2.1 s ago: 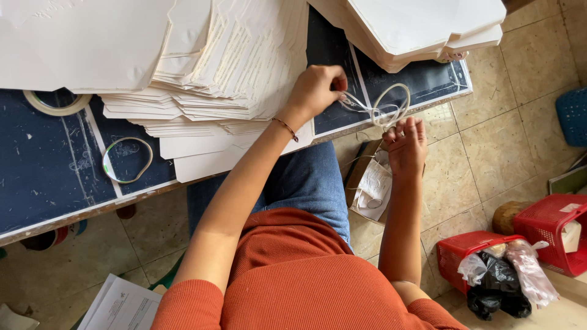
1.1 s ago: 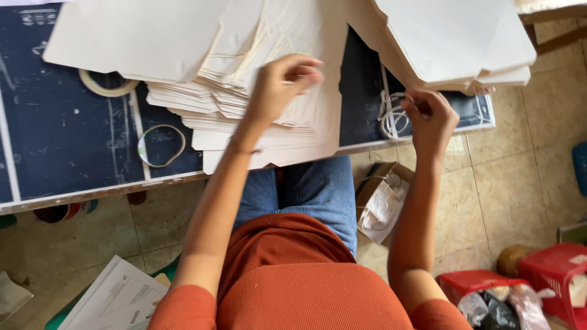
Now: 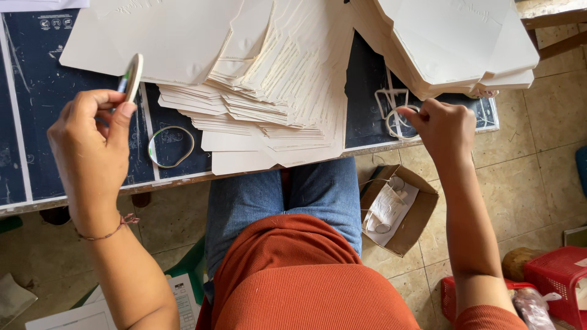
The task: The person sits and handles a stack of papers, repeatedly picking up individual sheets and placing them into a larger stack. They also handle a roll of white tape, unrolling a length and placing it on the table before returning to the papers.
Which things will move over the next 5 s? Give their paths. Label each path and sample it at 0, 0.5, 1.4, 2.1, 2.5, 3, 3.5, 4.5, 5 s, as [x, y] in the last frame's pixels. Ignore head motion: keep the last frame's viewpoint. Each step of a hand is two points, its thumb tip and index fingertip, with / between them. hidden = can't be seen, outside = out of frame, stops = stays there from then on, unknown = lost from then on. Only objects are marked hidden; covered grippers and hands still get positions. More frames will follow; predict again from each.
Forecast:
roll of white tape: [131, 81] [274, 111] [302, 126] [345, 164] [360, 166] [352, 174] [377, 167] [372, 158] [369, 172]
stack of white die-cut paper sheets: [229, 62] [229, 62] [229, 62] [229, 62] [229, 62] [229, 62] [229, 62] [236, 73] [232, 75]
left hand: [129, 106]/[122, 106] [268, 131]/[264, 119] [289, 148]/[291, 132] [313, 164]/[315, 152] [303, 152]/[297, 142] [301, 166]/[294, 148] [305, 169]/[293, 146] [316, 167]/[307, 125] [329, 151]/[314, 127]
right hand: [398, 115]/[432, 129] [352, 131]/[352, 101] [377, 158]/[323, 149] [339, 193]/[311, 117] [319, 150]/[323, 150] [314, 167]/[323, 166] [342, 155]/[349, 154] [340, 144]/[345, 142] [342, 151]/[344, 153]

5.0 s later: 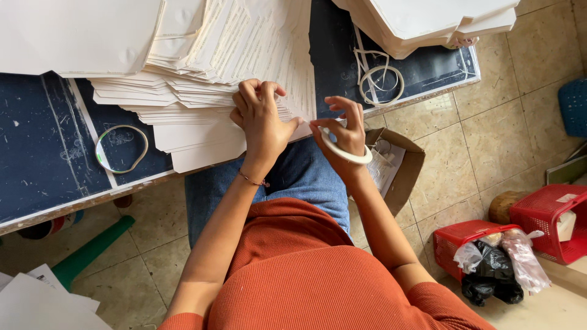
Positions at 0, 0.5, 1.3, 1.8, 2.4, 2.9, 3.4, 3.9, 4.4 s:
roll of white tape: [345, 147] [335, 151] [348, 144] [356, 140] [347, 143] [335, 157] [304, 162] [349, 141] [355, 131]
left hand: [301, 128]/[280, 104] [274, 124]/[263, 103] [255, 156]/[228, 123] [258, 117]/[260, 122] [297, 131]/[277, 107] [284, 121]/[266, 103] [258, 157]/[227, 124] [280, 148]/[255, 113] [254, 99]/[252, 117]
right hand: [313, 128]/[315, 129] [302, 136]/[306, 129] [313, 132]/[320, 131] [317, 114]/[325, 119] [314, 124]/[318, 124] [298, 141]/[303, 138] [266, 148]/[268, 148] [313, 129]/[324, 130] [313, 111]/[322, 110]

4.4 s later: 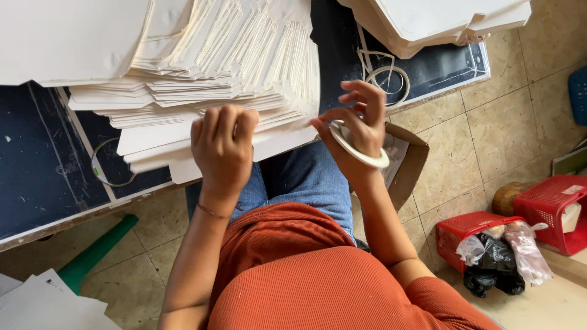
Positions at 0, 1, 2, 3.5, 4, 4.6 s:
roll of white tape: [358, 145] [318, 167] [350, 149] [298, 172] [351, 151] [350, 144]
stack of white die-cut paper sheets: [170, 57] [160, 65] stops
left hand: [251, 112]/[249, 130] [249, 147]/[227, 116] [310, 162]/[291, 128] [252, 168]/[219, 135] [272, 159]/[242, 126] [262, 114]/[259, 123]
right hand: [313, 123]/[323, 123] [276, 156]/[279, 151] [314, 135]/[322, 135] [256, 161]/[262, 161] [314, 139]/[324, 140] [310, 123]/[320, 125]

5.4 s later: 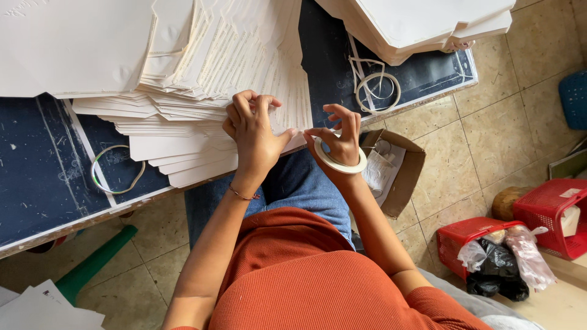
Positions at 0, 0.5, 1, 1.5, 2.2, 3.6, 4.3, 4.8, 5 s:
roll of white tape: [340, 155] [356, 168] [354, 164] [335, 152] [335, 124] [326, 47] [341, 43] [424, 46] [414, 76]
stack of white die-cut paper sheets: [165, 69] [165, 69] [165, 69] [165, 69] [139, 45] [171, 19] outside outside [254, 65]
left hand: [293, 140]/[276, 114] [298, 140]/[278, 115] [302, 134]/[291, 121] [286, 122]/[283, 124] [211, 124]/[225, 107] outside/[17, 14] [83, 4]/outside [88, 103]/[7, 3] [99, 182]/[51, 52]
right hand: [308, 137]/[310, 138] [329, 143]/[331, 143] [327, 142]/[328, 140] [298, 141]/[302, 126] [314, 111]/[320, 89] [300, 24]/[307, 6] [279, 44]/outside [357, 38]/outside [361, 63]/[462, 14]

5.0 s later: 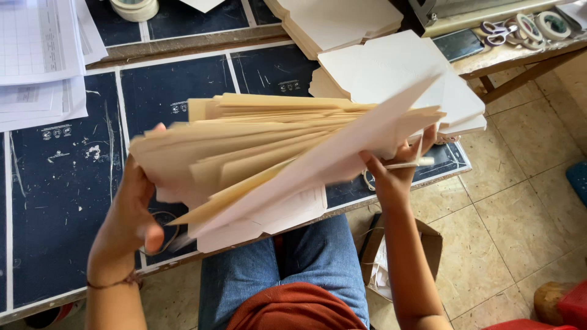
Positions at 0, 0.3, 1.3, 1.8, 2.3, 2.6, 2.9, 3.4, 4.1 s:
roll of white tape: [406, 164] [407, 162] [363, 184] [388, 170] [390, 182] [391, 182] [387, 182] [340, 209] [393, 176]
stack of white die-cut paper sheets: [284, 154] [285, 132] [271, 142] [261, 143] [273, 160] [286, 174] [285, 171] [289, 162] [248, 171]
left hand: [167, 232]/[161, 144] [213, 228]/[157, 140] [217, 188]/[175, 120] [195, 182]/[86, 90] [202, 188]/[152, 125] [231, 211]/[193, 140] [229, 210]/[185, 150] [220, 218]/[160, 150] [192, 206]/[150, 157]
right hand: [364, 154]/[434, 124] [367, 158]/[428, 120] [326, 187]/[373, 149] [364, 171]/[420, 107] [352, 182]/[421, 129] [365, 178]/[428, 126] [362, 177]/[413, 132] [244, 211]/[247, 163] [342, 173]/[402, 114]

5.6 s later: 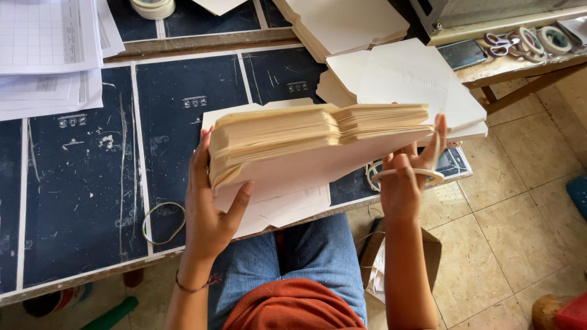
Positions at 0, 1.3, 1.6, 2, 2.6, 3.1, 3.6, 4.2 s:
roll of white tape: [407, 177] [332, 236] [343, 254] [331, 267] [341, 260] [356, 286] [351, 209] [400, 183]
stack of white die-cut paper sheets: [316, 147] [310, 150] [310, 155] [305, 163] [306, 152] [314, 169] [309, 154] [322, 173]
left hand: [249, 188]/[207, 141] [237, 173]/[239, 171] [234, 157]/[228, 162] [228, 155]/[245, 134] [255, 190]/[244, 118] [242, 153]/[248, 132] [247, 196]/[252, 162] [282, 231]/[232, 123]
right hand: [397, 162]/[444, 122] [274, 200]/[269, 190] [291, 222]/[277, 216] [269, 246]/[247, 231] [273, 219]/[261, 208] [300, 258]/[283, 253] [277, 187]/[302, 147] [414, 177]/[419, 126]

